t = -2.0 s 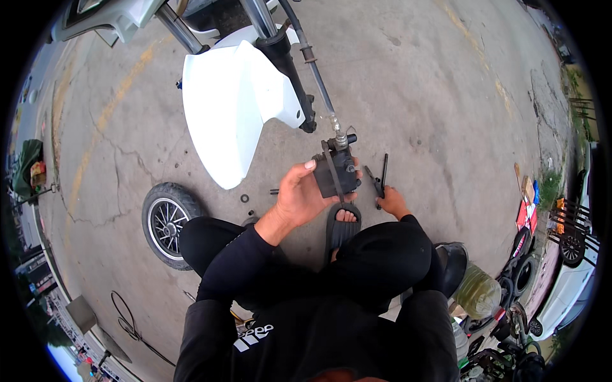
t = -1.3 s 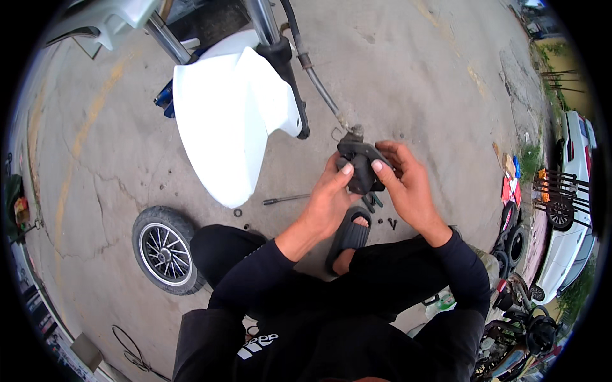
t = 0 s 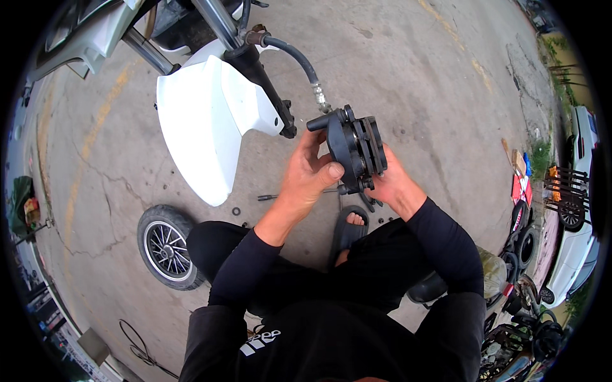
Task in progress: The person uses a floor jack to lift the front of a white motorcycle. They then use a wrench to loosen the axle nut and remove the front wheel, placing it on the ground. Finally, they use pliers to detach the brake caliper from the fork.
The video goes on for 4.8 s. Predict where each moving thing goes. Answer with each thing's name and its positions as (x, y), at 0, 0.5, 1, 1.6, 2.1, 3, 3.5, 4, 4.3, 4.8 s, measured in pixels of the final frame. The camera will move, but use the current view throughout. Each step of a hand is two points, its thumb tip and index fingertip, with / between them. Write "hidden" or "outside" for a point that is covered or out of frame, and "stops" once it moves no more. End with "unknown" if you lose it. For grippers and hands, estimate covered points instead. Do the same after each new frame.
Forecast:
black brake caliper: (351, 150) (336, 152) (325, 158) (325, 154) (323, 151) stops
left hand: (346, 167)/(331, 119) (330, 166)/(335, 117) (311, 167)/(323, 118) (313, 161)/(316, 117) (315, 157)/(314, 115) (315, 156)/(317, 112) (314, 153)/(315, 111) (315, 150)/(309, 112) (315, 153)/(320, 113) (317, 151)/(313, 113)
right hand: (360, 134)/(344, 137) (341, 133)/(323, 146) (359, 130)/(348, 137) (353, 135)/(338, 141) (344, 151)/(344, 129) (337, 154)/(343, 126) (338, 153)/(347, 116) (342, 144)/(343, 134) (363, 121)/(361, 119) (345, 146)/(345, 138)

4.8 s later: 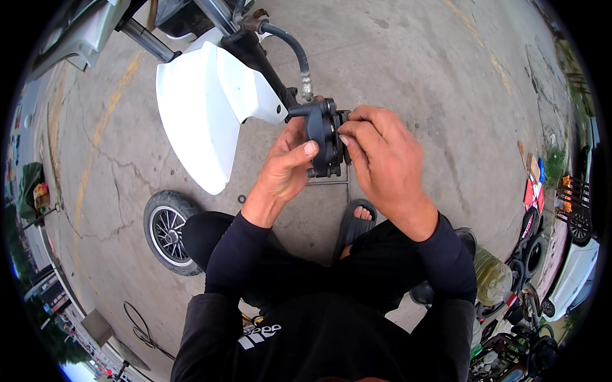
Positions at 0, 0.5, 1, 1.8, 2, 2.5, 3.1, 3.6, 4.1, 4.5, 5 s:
black brake caliper: (325, 138) (331, 145) (328, 145) (337, 137) (331, 156) (348, 169) (348, 122) (336, 127) (339, 132) (337, 102) (344, 99)
left hand: (318, 142)/(319, 102) (309, 149)/(329, 105) (308, 138)/(329, 107) (321, 147)/(320, 114) (325, 140)/(327, 118) (318, 140)/(348, 126) (356, 123)/(346, 105) (319, 116)/(333, 103) (334, 125)/(335, 107) (361, 115)/(331, 96) (361, 111)/(332, 102)
right hand: (350, 139)/(349, 130) (364, 114)/(364, 112) (361, 116)/(359, 106) (341, 159)/(357, 126) (330, 195)/(343, 155) (359, 178)/(347, 178) (354, 166)/(376, 128) (341, 172)/(369, 124) (360, 142)/(362, 118) (375, 130)/(382, 107) (354, 97)/(358, 93)

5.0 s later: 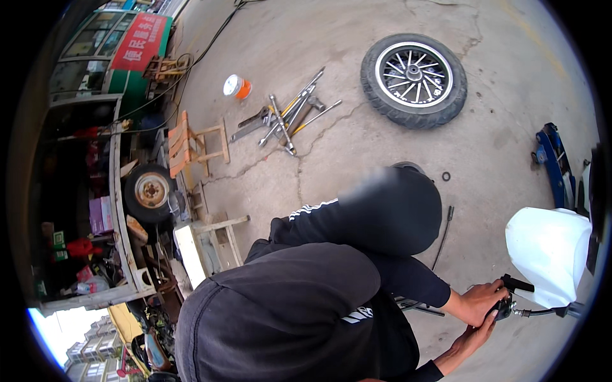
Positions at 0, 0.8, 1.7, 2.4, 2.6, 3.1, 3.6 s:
black brake caliper: (501, 308) (509, 294) (504, 292) (508, 290) (509, 288) (512, 288) (507, 309)
left hand: (488, 314)/(502, 295) (498, 302)/(516, 278) (427, 281)/(445, 281) (421, 269)/(437, 273) (423, 265)/(439, 268) (427, 267)/(443, 270) (382, 294)/(397, 294)
right hand: (498, 312)/(494, 306) (500, 298)/(505, 300) (495, 281)/(514, 288) (507, 278)/(515, 293) (508, 275)/(517, 291) (513, 278)/(522, 290) (482, 332)/(485, 338)

